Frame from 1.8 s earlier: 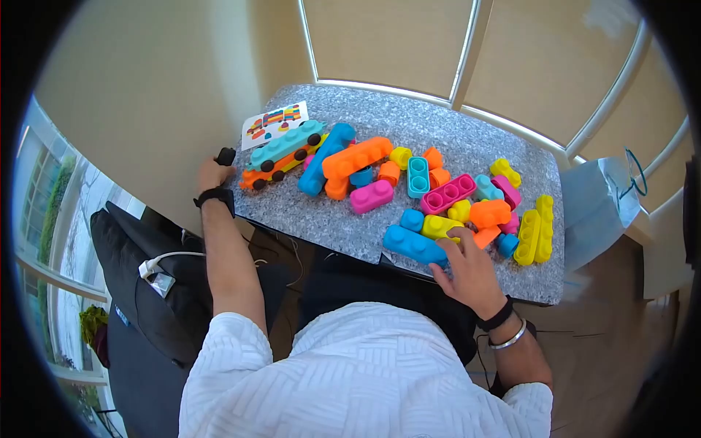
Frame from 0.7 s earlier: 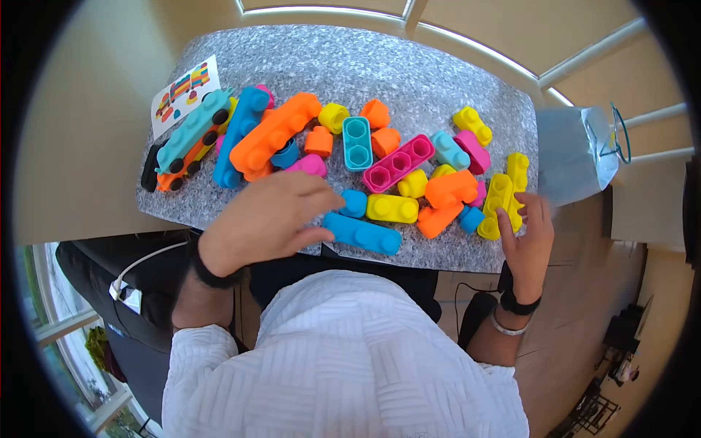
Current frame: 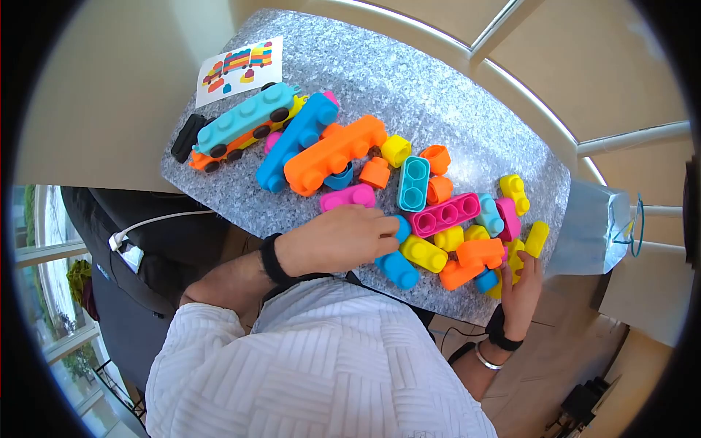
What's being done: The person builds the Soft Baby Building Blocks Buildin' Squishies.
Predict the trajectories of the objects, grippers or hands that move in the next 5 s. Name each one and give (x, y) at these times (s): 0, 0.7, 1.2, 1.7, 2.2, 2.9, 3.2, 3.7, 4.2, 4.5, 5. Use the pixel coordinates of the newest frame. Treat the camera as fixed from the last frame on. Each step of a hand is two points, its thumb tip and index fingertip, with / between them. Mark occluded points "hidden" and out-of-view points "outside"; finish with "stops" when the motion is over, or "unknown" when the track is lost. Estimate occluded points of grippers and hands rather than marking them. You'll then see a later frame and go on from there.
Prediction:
light blue wheeled base: (245, 117) (255, 113) (274, 93) (269, 98) (260, 88) (360, 277) (374, 267) (400, 238) (417, 215) (421, 218) (421, 227)
long orange four-stud block: (335, 152) (335, 152) (335, 152) (335, 152) (335, 152) (335, 152) (335, 152) (335, 152) (335, 152) (335, 152) (328, 101)
pink two-stud block: (348, 198) (348, 198) (348, 198) (348, 198) (348, 198) (348, 198) (348, 198) (359, 170) (371, 146) stops
small orange one-stud block: (375, 172) (375, 172) (375, 172) (375, 172) (375, 172) (375, 172) (375, 172) (389, 152) (406, 137) stops
orange wheeled base: (235, 148) (253, 135) (281, 107) (261, 126) stops
blue three-stud block: (392, 265) (392, 265) (392, 265) (392, 265) (392, 265) (381, 249) (388, 231) (412, 200) (424, 178) stops
small blue one-stud block: (400, 228) (400, 228) (400, 228) (400, 228) (400, 228) (397, 225) (397, 205) (414, 172) (427, 150) stops
yellow two-stud block: (424, 254) (424, 254) (424, 254) (424, 254) (424, 254) (419, 248) (427, 221) (445, 188) (459, 171) stops
magenta three-stud block: (445, 215) (445, 215) (445, 215) (445, 215) (445, 215) (445, 209) (452, 190) (462, 167) (476, 152) stops
teal two-stud block: (413, 183) (413, 183) (413, 183) (413, 183) (413, 183) (413, 183) (423, 153) (432, 126) (434, 112) stops
left hand: (371, 258)/(381, 248) (240, 150)/(228, 107) (272, 124)/(249, 94) (256, 141)/(241, 95) (249, 118)/(228, 89) (313, 259)/(331, 232) (332, 263)/(357, 237) (362, 236)/(378, 201) (379, 212)/(390, 173) (379, 212)/(388, 172) (321, 130)/(320, 94)
right hand: (504, 264)/(519, 252) (513, 260)/(525, 249) (510, 267)/(519, 262) (512, 270)/(521, 265) (507, 269)/(515, 263) (401, 289)/(412, 263) (421, 253)/(425, 240) (444, 240)/(452, 222) (453, 265)/(459, 233) (461, 259)/(469, 222) (507, 272)/(537, 239)

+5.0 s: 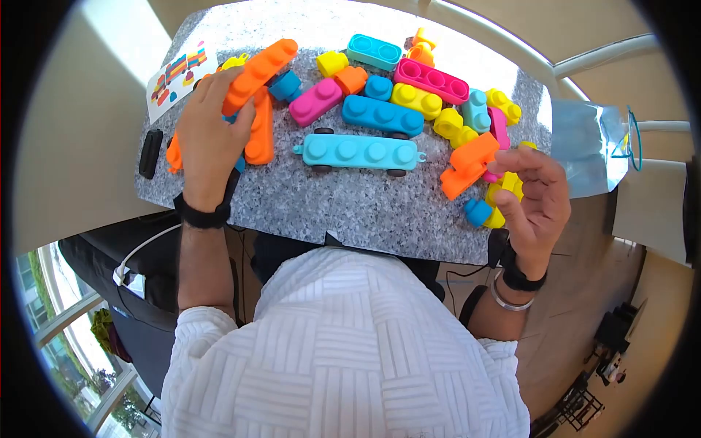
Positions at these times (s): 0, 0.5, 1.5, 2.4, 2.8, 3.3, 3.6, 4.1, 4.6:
light blue wheeled base: (359, 152) (359, 152) (336, 170) (362, 162) (300, 172) (300, 172) hidden hidden hidden
long orange four-stud block: (256, 72) (360, 151) (350, 155) (361, 177) (366, 178) (366, 178) (366, 178) (375, 178) (372, 178)
small blue one-stud block: (286, 87) (286, 87) (286, 87) (286, 87) (288, 83) (292, 79) (320, 172) stops
left hand: (255, 101)/(242, 68) (327, 166)/(339, 126) (313, 174)/(324, 136) (318, 184)/(326, 154) (292, 88)/(314, 60) (287, 92)/(304, 54) (325, 192)/(337, 157) (327, 192)/(329, 162) (323, 187)/(321, 160)
right hand: (489, 196)/(515, 150) (410, 169)/(408, 142) (404, 160)/(400, 141) (407, 195)/(410, 171) (498, 187)/(516, 173) (488, 193)/(506, 179) (432, 200)/(442, 181) (422, 202)/(428, 189) (516, 192)/(529, 184)

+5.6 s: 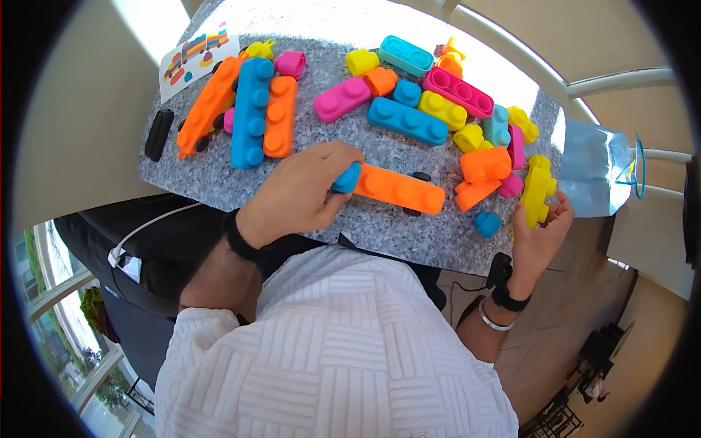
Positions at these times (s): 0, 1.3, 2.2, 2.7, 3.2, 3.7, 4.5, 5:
long orange four-stud block: (392, 188) (355, 166) hidden hidden hidden hidden hidden hidden
yellow three-stud block: (537, 195) (391, 191) (390, 190) (398, 193) (404, 195) (404, 196) (394, 193) (389, 187)
pink two-stud block: (342, 99) (342, 99) (348, 135) (354, 185) stops
pink two-stud block: (516, 146) (516, 146) (516, 146) (516, 146) (516, 146) (516, 143) (440, 206) (417, 202)
left hand: (340, 190)/(358, 158) (341, 201)/(358, 147) (323, 159)/(363, 97) (346, 203)/(375, 159) (356, 202)/(371, 156) (350, 199)/(369, 157) (359, 199)/(372, 159) (366, 213)/(382, 151)
right hand: (519, 203)/(554, 189) (391, 209)/(378, 185) (389, 214)/(379, 185) (388, 210)/(404, 171) (411, 201)/(424, 149) (508, 145)/(521, 145) (433, 219)/(443, 179) (402, 216)/(401, 182)

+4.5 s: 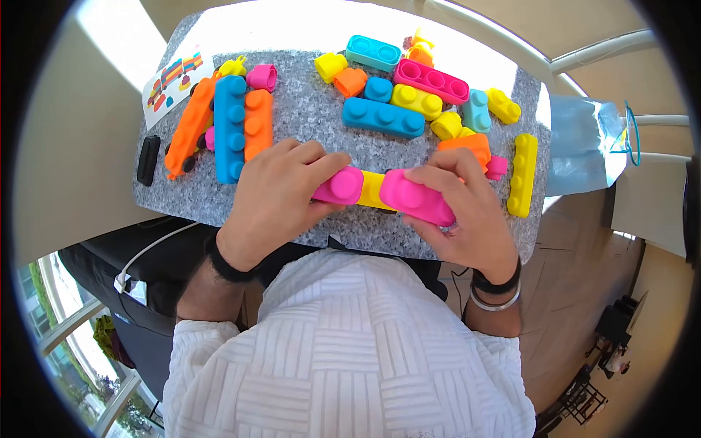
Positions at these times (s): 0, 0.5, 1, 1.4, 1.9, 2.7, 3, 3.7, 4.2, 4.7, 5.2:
pink two-stud block: (417, 197) (396, 196) (406, 196) (406, 196) hidden hidden hidden hidden hidden hidden hidden
long blue four-stud block: (230, 128) (230, 128) (230, 125) (214, 122) (372, 206) (372, 194) stops
small orange one-stud block: (349, 82) (349, 82) (349, 82) (349, 82) (349, 82) (349, 82) (349, 82) (360, 79) (326, 82) (312, 184) (302, 179)
left hand: (338, 200)/(345, 159) (345, 213)/(353, 150) (250, 167)/(222, 123) (198, 159)/(175, 110) (319, 227)/(336, 159) (308, 206)/(327, 156) (302, 200)/(325, 155) (346, 96)/(368, 79) (331, 108)/(335, 70) (334, 226)/(330, 155) (318, 227)/(324, 152)
right hand: (412, 211)/(414, 169) (383, 212)/(376, 178) (417, 228)/(446, 150) (451, 219)/(491, 157) (411, 242)/(419, 185) (401, 226)/(404, 181) (403, 226)/(407, 178) stops

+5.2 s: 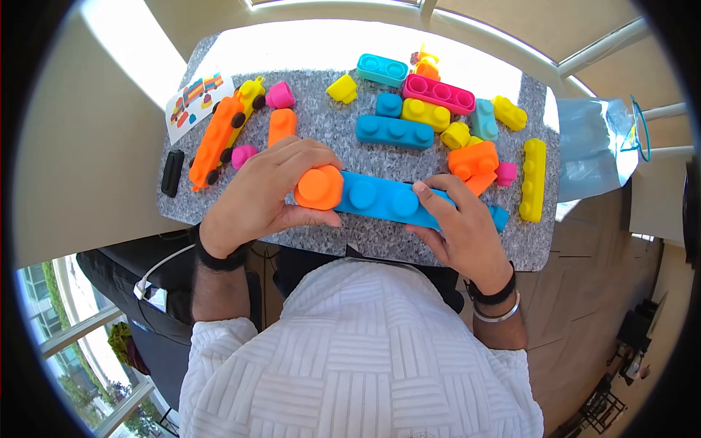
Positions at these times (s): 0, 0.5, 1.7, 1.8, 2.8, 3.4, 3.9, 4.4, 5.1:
light blue wheeled base: hidden hidden hidden hidden hidden (337, 37) (344, 62) (338, 70) (338, 70)
long orange four-stud block: hidden hidden hidden hidden hidden (337, 27) (351, 53) (341, 60) (341, 60)
small blue one-stud block: hidden hidden hidden hidden hidden (276, 34) (311, 48) (301, 53) (301, 53)
yellow three-stud block: hidden hidden hidden hidden hidden (356, 8) (358, 43) (353, 50) (353, 50)
pink two-stud block: hidden hidden hidden hidden hidden (286, 14) (319, 36) (310, 41) (310, 41)
pink two-stud block: hidden hidden hidden hidden hidden outside (373, 32) (367, 38) (367, 38)
long blue four-stud block: (382, 199) (382, 201) (385, 203) (386, 203) (391, 201) outside (345, 12) (334, 20) (334, 20)
small orange one-stud block: (319, 187) (317, 193) (321, 197) (322, 196) (325, 198) outside (296, 3) (286, 11) (286, 11)
orange wheeled base: (216, 140) (216, 140) (216, 140) (216, 140) (216, 140) (216, 140) hidden hidden (217, 125)
left hand: (334, 231)/(338, 162) (345, 225)/(346, 165) (340, 209)/(347, 178) (337, 211)/(345, 177) (339, 215)/(342, 185) (296, 44)/(285, 21) (313, 66)/(319, 34) (291, 67)/(291, 27) (240, 137)/(223, 98)
right hand: (412, 226)/(411, 182) (412, 226)/(413, 182) (411, 224)/(431, 180) (410, 225)/(431, 180) (408, 226)/(447, 159) (429, 227)/(476, 167) (435, 223)/(471, 169) (426, 225)/(454, 174) (419, 225)/(440, 175)

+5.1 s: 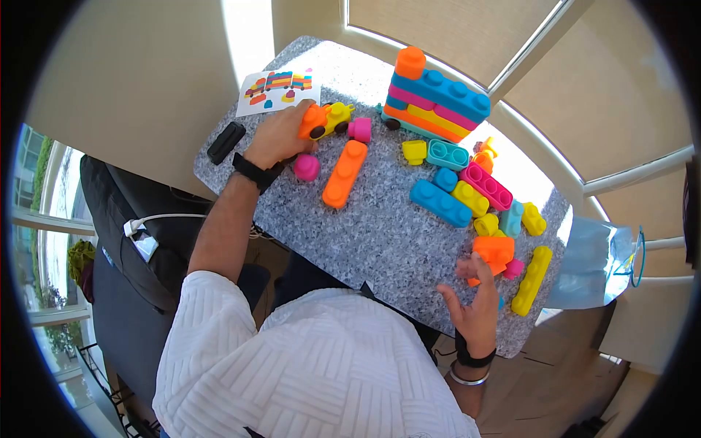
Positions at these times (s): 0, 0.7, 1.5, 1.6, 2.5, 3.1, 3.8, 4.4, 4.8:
orange wheeled base: (301, 126) (370, 208) (390, 256) (395, 253) (410, 261) (406, 258) (403, 261) (409, 252) (409, 253)
blue three-stud block: (440, 204) (440, 204) (440, 204) (440, 204) (440, 204) (443, 204) (408, 236) (393, 256) (396, 258)
left hand: (310, 145)/(310, 103) (394, 229)/(413, 161) (399, 273)/(430, 250) (395, 268)/(422, 248) (384, 260)/(409, 254) (414, 211)/(439, 194) (389, 231)/(414, 205) (372, 257)/(400, 235) (378, 260)/(408, 235)
right hand: (437, 286)/(471, 252) (424, 288)/(456, 250) (423, 288)/(425, 271) (431, 285)/(433, 268) (497, 280)/(510, 268) (481, 287)/(495, 274) (428, 291)/(438, 276) (431, 287)/(421, 260) (432, 287)/(417, 261)

